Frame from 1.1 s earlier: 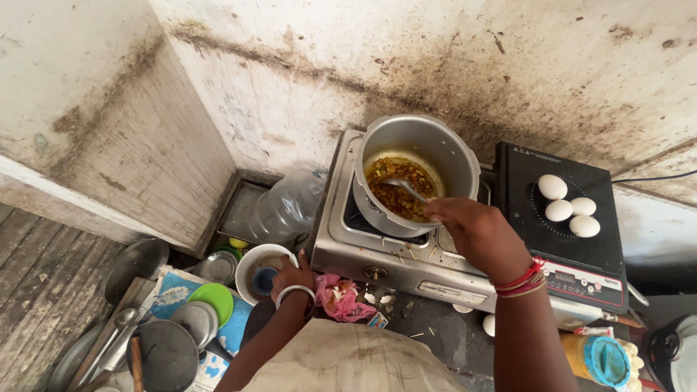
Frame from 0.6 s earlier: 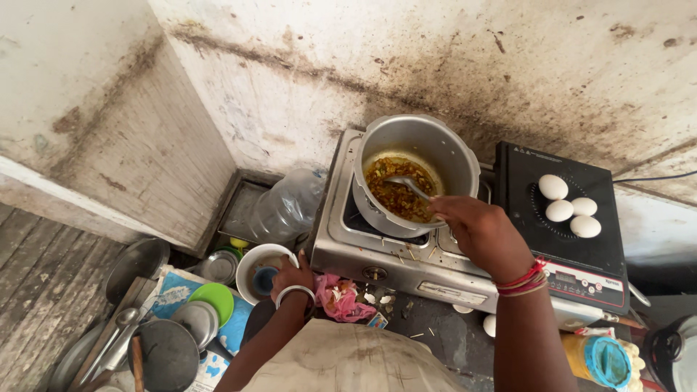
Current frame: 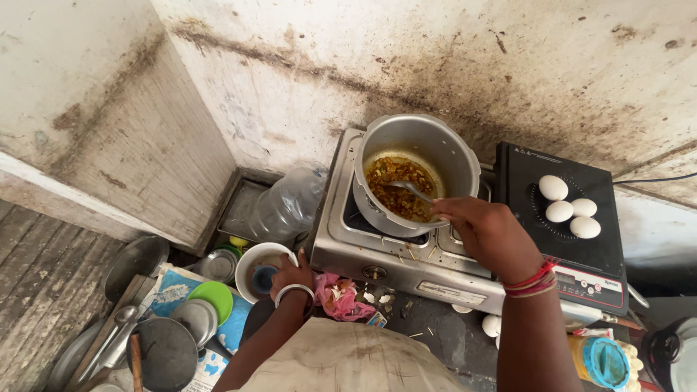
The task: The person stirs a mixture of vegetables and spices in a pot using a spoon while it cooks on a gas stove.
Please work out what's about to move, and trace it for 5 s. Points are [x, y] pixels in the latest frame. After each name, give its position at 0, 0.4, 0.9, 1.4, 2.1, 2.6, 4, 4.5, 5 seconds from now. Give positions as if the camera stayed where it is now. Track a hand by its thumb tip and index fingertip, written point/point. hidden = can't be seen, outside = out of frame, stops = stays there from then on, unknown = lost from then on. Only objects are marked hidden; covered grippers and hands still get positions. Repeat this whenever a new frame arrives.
metal spoon: [421, 196] [423, 180] [418, 192] [416, 192] [432, 192] [414, 177] [418, 188] [410, 191] [425, 205]
right hand: [447, 215]/[436, 206] [445, 207]/[437, 194] [440, 212]/[432, 200] [439, 213]/[430, 201] [447, 210]/[443, 199] [428, 195]/[423, 184] [432, 195]/[425, 185] [432, 194]/[423, 184] [450, 195]/[440, 183]

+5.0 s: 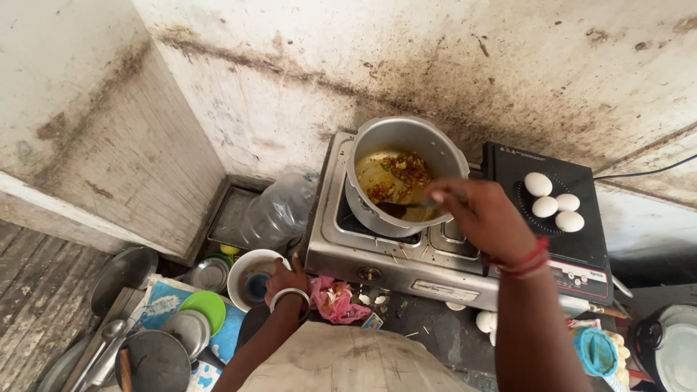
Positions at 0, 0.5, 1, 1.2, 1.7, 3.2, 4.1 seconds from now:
metal spoon: [417, 205] [412, 206] [442, 209] [405, 197] [436, 211] [451, 176] [447, 189]
right hand: [441, 195]/[431, 183] [434, 199]/[427, 191] [455, 206]/[447, 200] [427, 199]/[418, 191] [448, 206]/[438, 199] [460, 189]/[458, 180] [467, 238]/[459, 219]

